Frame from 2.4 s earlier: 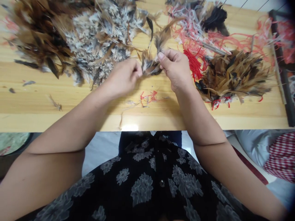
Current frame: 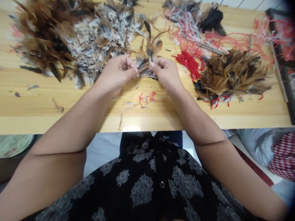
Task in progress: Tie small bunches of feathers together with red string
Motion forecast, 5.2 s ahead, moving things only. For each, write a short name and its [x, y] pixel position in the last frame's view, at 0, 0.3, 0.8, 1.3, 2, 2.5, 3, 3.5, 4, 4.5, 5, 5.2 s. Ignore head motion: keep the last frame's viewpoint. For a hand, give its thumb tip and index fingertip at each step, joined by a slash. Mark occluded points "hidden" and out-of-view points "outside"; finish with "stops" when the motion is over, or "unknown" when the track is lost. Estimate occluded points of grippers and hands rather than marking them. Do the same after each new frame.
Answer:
small bunch of brown feathers: [152, 50] [152, 50] [155, 47] [146, 54] [143, 60] [149, 49] [142, 53] [153, 45] [148, 55] [143, 60] stops
left hand: [136, 74]/[132, 69] [136, 75]/[132, 70] [138, 62]/[127, 63] [132, 63]/[127, 63] [137, 68]/[133, 66] [143, 72]/[138, 64] [147, 73]/[141, 65] [139, 64]/[135, 62] [139, 75]/[133, 69] [140, 78]/[135, 71] [141, 73]/[141, 76] [142, 74]/[141, 77]
right hand: [142, 61]/[153, 70] [143, 60]/[153, 70] [149, 59]/[155, 67] [135, 64]/[148, 73] [128, 72]/[142, 76] [134, 61]/[149, 68] [132, 68]/[147, 71] [141, 60]/[153, 66] [133, 60]/[152, 73] [133, 70]/[149, 77] [139, 75]/[149, 80] [138, 76]/[146, 80]

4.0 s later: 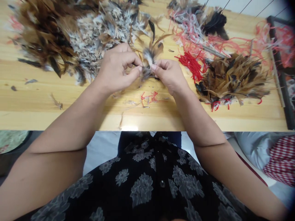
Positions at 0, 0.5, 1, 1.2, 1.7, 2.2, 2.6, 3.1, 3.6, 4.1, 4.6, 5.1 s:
small bunch of brown feathers: [151, 54] [146, 59] [147, 59] [147, 60] [159, 47] [159, 47] [158, 47] [145, 56] [144, 56] [155, 47] [156, 48] [148, 56]
left hand: [141, 74]/[136, 68] [142, 78]/[137, 70] [143, 72]/[143, 75] [144, 73]/[143, 76] [135, 63]/[132, 61] [145, 75]/[143, 77] [146, 65]/[133, 64] [152, 67]/[134, 66] [152, 67]/[132, 67] [148, 73]/[144, 73] [146, 70]/[141, 72] [139, 71]/[141, 72]
right hand: [136, 59]/[154, 73] [136, 69]/[152, 77] [141, 74]/[151, 79] [140, 75]/[149, 79] [150, 61]/[157, 69] [152, 59]/[158, 67] [151, 62]/[158, 69] [142, 71]/[148, 75] [138, 71]/[148, 76] [148, 60]/[157, 69] [150, 61]/[158, 70] [144, 69]/[153, 75]

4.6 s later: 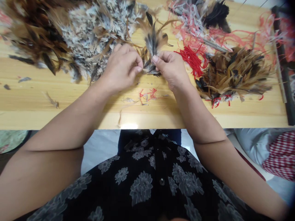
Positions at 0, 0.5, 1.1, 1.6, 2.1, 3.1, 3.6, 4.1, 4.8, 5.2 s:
small bunch of brown feathers: [154, 42] [146, 51] [145, 53] [156, 42] [146, 53] [165, 34] [163, 35] [154, 43] [145, 51] [146, 49]
left hand: [144, 66]/[140, 69] [137, 67]/[139, 69] [139, 68]/[139, 68] [142, 67]/[138, 59] [140, 69]/[140, 63] [136, 58]/[131, 54] [130, 76]/[135, 79] [139, 55]/[130, 55] [136, 59]/[130, 53] [136, 57]/[129, 45]
right hand: [148, 56]/[156, 65] [142, 65]/[152, 72] [143, 71]/[149, 75] [151, 58]/[157, 65] [142, 68]/[149, 74] [154, 48]/[163, 58] [153, 50]/[161, 59] [148, 58]/[155, 66] [131, 61]/[145, 72] [134, 61]/[148, 71]

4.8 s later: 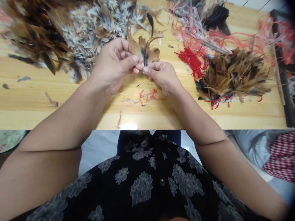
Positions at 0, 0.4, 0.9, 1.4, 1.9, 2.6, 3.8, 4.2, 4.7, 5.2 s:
small bunch of brown feathers: [145, 52] [147, 50] [158, 39] [152, 46] [144, 48] [151, 45] [151, 45] [145, 50] [146, 51] [147, 52]
left hand: [136, 60]/[131, 54] [137, 58]/[130, 46] [136, 71]/[136, 71] [141, 62]/[127, 56] [147, 66]/[131, 60] [143, 61]/[132, 58] [145, 59]/[134, 60] [144, 60]/[132, 60] [149, 61]/[134, 60] [149, 65]/[134, 63]
right hand: [131, 62]/[145, 73] [135, 62]/[148, 71] [149, 53]/[159, 63] [139, 55]/[152, 67] [131, 62]/[148, 72] [142, 63]/[151, 70] [144, 60]/[150, 69] [141, 69]/[150, 75] [138, 68]/[146, 75] [138, 69]/[150, 74]

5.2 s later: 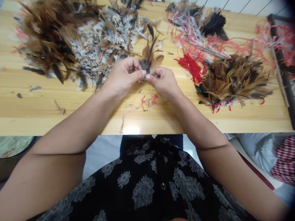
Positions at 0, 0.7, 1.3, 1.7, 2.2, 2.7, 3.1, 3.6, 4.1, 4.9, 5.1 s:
small bunch of brown feathers: [148, 60] [145, 62] [139, 58] [143, 58] [163, 41] [161, 46] [149, 56] [151, 58] [152, 57] stops
left hand: [150, 72]/[136, 70] [153, 76]/[142, 75] [155, 70]/[139, 72] [155, 71]/[139, 70] [143, 80]/[140, 76] [141, 64]/[131, 64] [151, 69]/[137, 70] [149, 73]/[135, 70] [142, 69]/[135, 67] [150, 63]/[136, 62] [152, 66]/[136, 64]
right hand: [140, 75]/[151, 80] [144, 81]/[151, 82] [138, 77]/[147, 83] [143, 75]/[151, 80] [152, 59]/[165, 67] [153, 62]/[160, 70] [142, 71]/[153, 78] [134, 74]/[152, 79] unknown

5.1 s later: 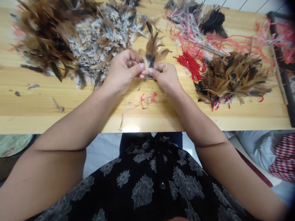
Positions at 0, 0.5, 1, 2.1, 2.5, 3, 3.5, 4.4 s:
small bunch of brown feathers: [152, 53] [152, 56] [164, 46] [155, 53] [150, 56] [149, 58] [150, 55] [163, 42]
left hand: [151, 64]/[135, 62] [154, 66]/[137, 61] [147, 75]/[141, 72] [145, 70]/[137, 67] [149, 74]/[138, 68] [151, 75]/[138, 72] [153, 71]/[135, 69] [151, 76]/[142, 66]

